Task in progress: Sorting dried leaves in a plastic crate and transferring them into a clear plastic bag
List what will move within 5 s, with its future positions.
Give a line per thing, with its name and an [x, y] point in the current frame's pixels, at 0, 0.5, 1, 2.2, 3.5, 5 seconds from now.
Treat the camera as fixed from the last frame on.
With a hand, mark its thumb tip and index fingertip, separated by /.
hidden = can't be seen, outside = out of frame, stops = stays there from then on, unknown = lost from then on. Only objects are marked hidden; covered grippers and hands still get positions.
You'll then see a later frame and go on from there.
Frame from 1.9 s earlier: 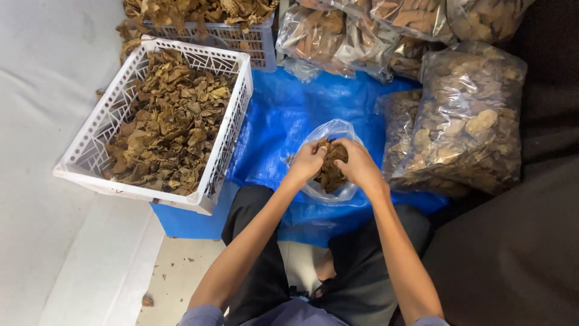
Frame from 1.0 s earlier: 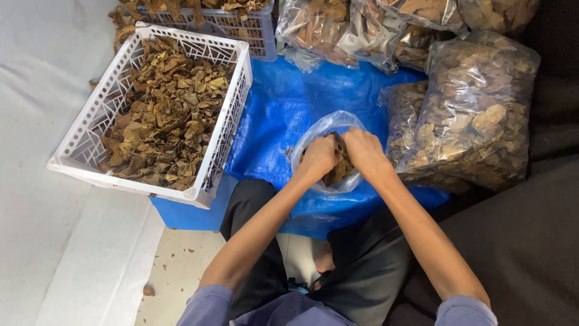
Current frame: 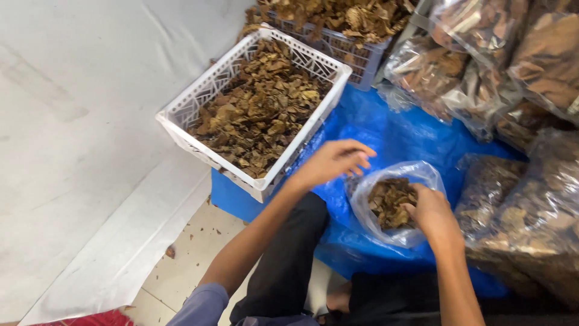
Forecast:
left hand: [361, 156]/[368, 152] [260, 87]/[255, 77] [264, 66]/[261, 60] [255, 78]/[250, 70] [261, 84]/[254, 78] [249, 61]/[266, 74]
right hand: [405, 207]/[410, 187] [305, 110]/[301, 99] [275, 69]/[291, 51] [277, 89]/[272, 72] [257, 70]/[270, 57] [264, 78]/[282, 74]

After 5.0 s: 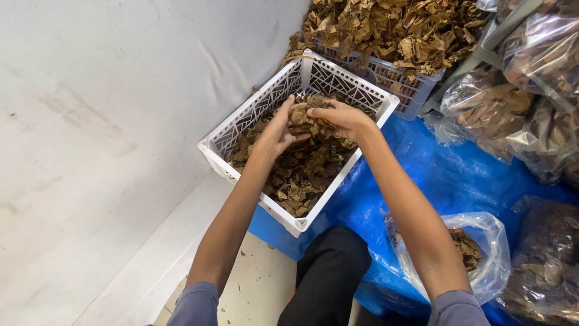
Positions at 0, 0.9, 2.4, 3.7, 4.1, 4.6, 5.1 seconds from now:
handful of dried leaves: [307, 118] [302, 139] [449, 245] hidden hidden hidden hidden
left hand: [293, 93]/[306, 104] [292, 122]/[292, 132] [453, 225]/[439, 212] [420, 233]/[415, 209] [424, 231]/[432, 205] [411, 225]/[410, 214] [420, 216]/[430, 198]
right hand: [307, 111]/[322, 104] [310, 130]/[308, 132] [467, 235]/[469, 229] [429, 238]/[431, 242] [437, 227]/[439, 214] [431, 225]/[432, 219] [437, 221]/[446, 216]

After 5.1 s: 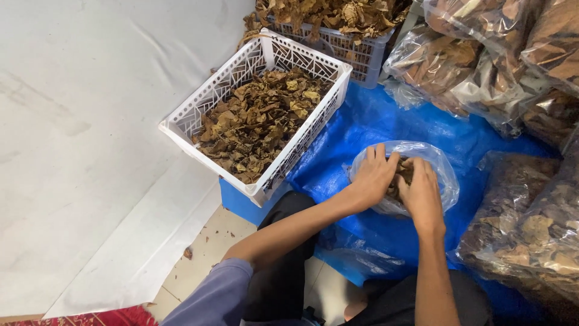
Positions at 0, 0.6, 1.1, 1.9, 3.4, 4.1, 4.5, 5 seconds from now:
handful of dried leaves: hidden hidden hidden hidden [253, 106] [257, 101] [261, 96] [298, 116]
left hand: [384, 176]/[392, 157] [390, 177]/[398, 169] [250, 122]/[246, 106] [265, 118]/[258, 96] [236, 97]/[237, 101] [232, 91]/[241, 94] [234, 91]/[245, 90] [276, 98]/[295, 97]
right hand: [398, 178]/[405, 172] [404, 175]/[402, 171] [356, 159]/[354, 153] [275, 115]/[266, 91] [252, 121]/[254, 94] [261, 101]/[262, 95] [272, 78]/[276, 76] [304, 98]/[305, 96]

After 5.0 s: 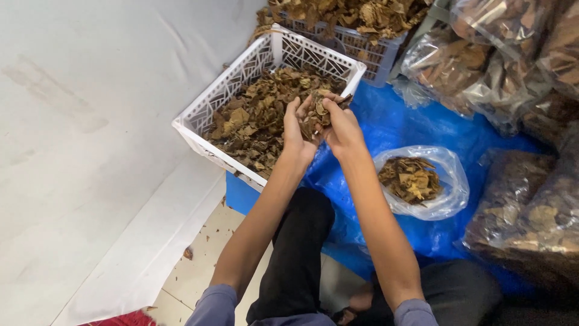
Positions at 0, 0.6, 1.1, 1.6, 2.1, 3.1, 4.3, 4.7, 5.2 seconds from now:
open clear plastic bag: [419, 182] [419, 182] [419, 182] [419, 182] [419, 182] [394, 185] [393, 187] [400, 185] [394, 183]
handful of dried leaves: [316, 115] [404, 178] [410, 171] [412, 176] hidden hidden hidden hidden hidden
left hand: [296, 97]/[312, 96] [388, 149]/[395, 163] [405, 158]/[392, 158] [388, 186]/[403, 167] [389, 187]/[397, 163] [415, 208]/[419, 200] [409, 200]/[408, 199] [384, 187]/[381, 180] [356, 177]/[354, 175]
right hand: [325, 97]/[324, 95] [436, 158]/[417, 164] [426, 168]/[427, 169] [419, 187]/[418, 183] [401, 190]/[408, 183] [438, 195]/[442, 193] [427, 188]/[420, 180] [452, 189]/[446, 184] [463, 188]/[452, 180]

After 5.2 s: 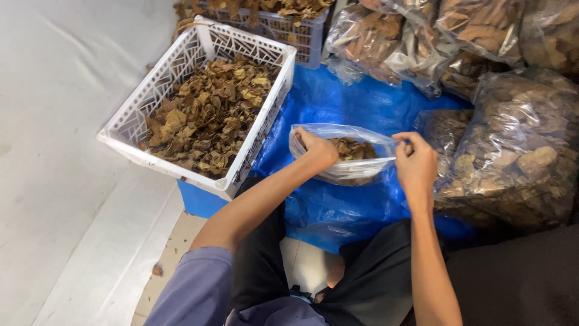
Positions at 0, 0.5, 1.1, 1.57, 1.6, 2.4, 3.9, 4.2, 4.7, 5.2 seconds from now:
handful of dried leaves: hidden hidden hidden hidden hidden [219, 73] [218, 62] [222, 77] [305, 125] [333, 149]
left hand: [312, 156]/[310, 155] [332, 160]/[332, 152] [330, 156]/[337, 156] [205, 74]/[208, 63] [201, 73]/[204, 63] [214, 84]/[203, 71] [199, 44]/[217, 51] [210, 60]/[225, 68] [306, 107]/[316, 114] [335, 146]/[331, 136]
right hand: [403, 148]/[393, 142] [396, 150]/[388, 145] [360, 155]/[381, 132] [248, 101]/[246, 83] [244, 95]/[242, 79] [228, 79]/[215, 67] [208, 47]/[214, 44] [216, 56]/[217, 54] [314, 112]/[311, 106] [343, 154]/[342, 138]

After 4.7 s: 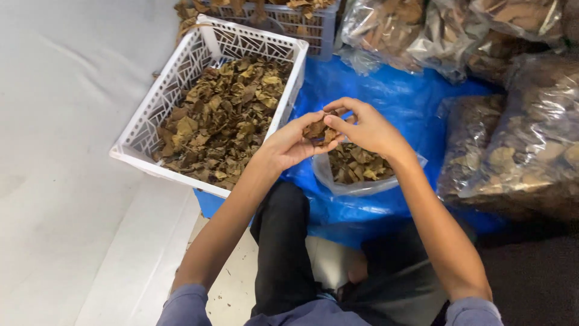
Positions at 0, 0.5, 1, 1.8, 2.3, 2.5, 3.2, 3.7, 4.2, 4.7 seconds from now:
handful of dried leaves: [321, 129] [350, 151] [356, 156] hidden hidden hidden hidden hidden hidden hidden
left hand: [322, 112]/[332, 118] [352, 149]/[346, 137] [347, 159]/[348, 144] [355, 168]/[352, 160] [350, 167]/[353, 153] [343, 171]/[345, 158] [315, 164]/[329, 158] [188, 108]/[193, 103] [182, 86]/[185, 82] [190, 90]/[188, 91]
right hand: [331, 117]/[326, 109] [361, 156]/[359, 139] [381, 153]/[378, 149] [377, 166]/[373, 159] [365, 178]/[369, 171] [375, 173]/[379, 166] [360, 175]/[365, 160] [240, 130]/[235, 118] [205, 78]/[206, 65] [203, 64]/[212, 57]

